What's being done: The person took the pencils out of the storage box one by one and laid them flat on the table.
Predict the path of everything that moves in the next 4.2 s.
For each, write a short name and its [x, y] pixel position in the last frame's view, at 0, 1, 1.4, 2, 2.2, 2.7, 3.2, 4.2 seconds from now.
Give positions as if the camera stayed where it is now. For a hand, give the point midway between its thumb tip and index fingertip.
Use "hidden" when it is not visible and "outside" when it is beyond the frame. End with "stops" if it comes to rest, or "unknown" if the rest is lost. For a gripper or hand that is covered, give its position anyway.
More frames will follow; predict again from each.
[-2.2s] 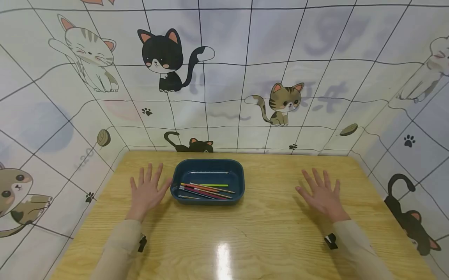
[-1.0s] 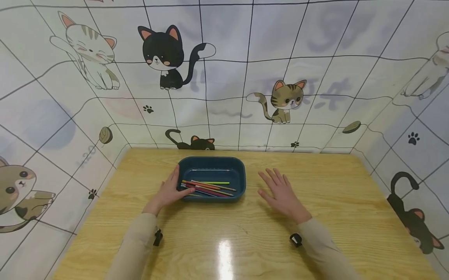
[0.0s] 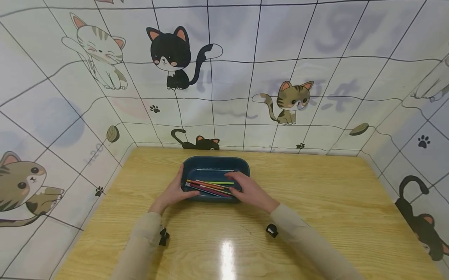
yellow pencil with white eraser: [217, 185] [219, 188] [220, 188] [218, 182] [219, 180] [226, 172] [241, 172] [275, 184]
right hand: [230, 183] [224, 190] [223, 191] [222, 186] [223, 183] [229, 174] [244, 173] [277, 182]

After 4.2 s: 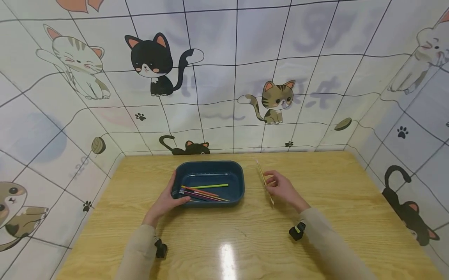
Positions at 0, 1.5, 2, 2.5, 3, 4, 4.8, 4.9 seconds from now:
right hand: [268, 181] [272, 184] [272, 179] [246, 178] [221, 183] [203, 190] [205, 195] [205, 195]

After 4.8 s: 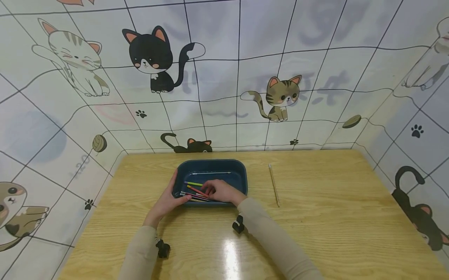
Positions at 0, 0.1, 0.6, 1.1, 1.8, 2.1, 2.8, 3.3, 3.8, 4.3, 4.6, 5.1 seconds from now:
orange-red pencil: [208, 195] [208, 195] [206, 186] [223, 175] [244, 183] [251, 188] [275, 189] [280, 187] stops
right hand: [207, 194] [207, 194] [208, 186] [226, 176] [249, 186] [255, 190] [278, 188] [284, 186] [282, 184] [282, 182] stops

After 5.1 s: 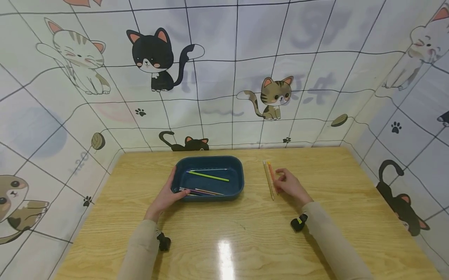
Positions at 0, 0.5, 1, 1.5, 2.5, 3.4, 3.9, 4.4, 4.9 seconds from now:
dark blue pencil: [202, 191] [202, 191] [202, 191] [202, 191] [202, 191] [205, 190] [207, 190] [211, 179] [212, 176]
right hand: [279, 176] [270, 171] [246, 176] [224, 179] [209, 191] [210, 194] [210, 192] [213, 181] [214, 178]

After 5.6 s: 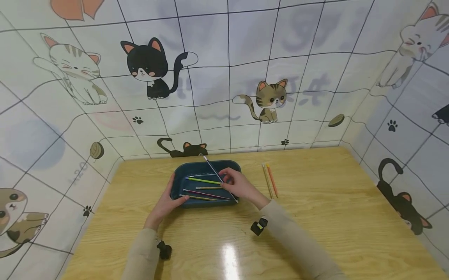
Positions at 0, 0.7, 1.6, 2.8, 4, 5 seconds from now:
dark blue pencil: [220, 178] [254, 181] [281, 183] [279, 183] stops
right hand: [223, 180] [256, 184] [283, 182] [280, 176] [225, 179] [215, 193]

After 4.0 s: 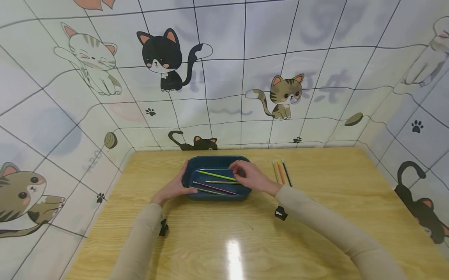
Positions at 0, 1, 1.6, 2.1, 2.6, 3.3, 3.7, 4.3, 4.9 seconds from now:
pale yellow pencil: [224, 182] [224, 182] [223, 182] [224, 184] [223, 183] [220, 180] [223, 179] [233, 182] [256, 180]
right hand: [234, 174] [224, 188] [222, 183] [224, 183] [222, 182] [219, 177] [220, 176] [232, 179] [254, 176]

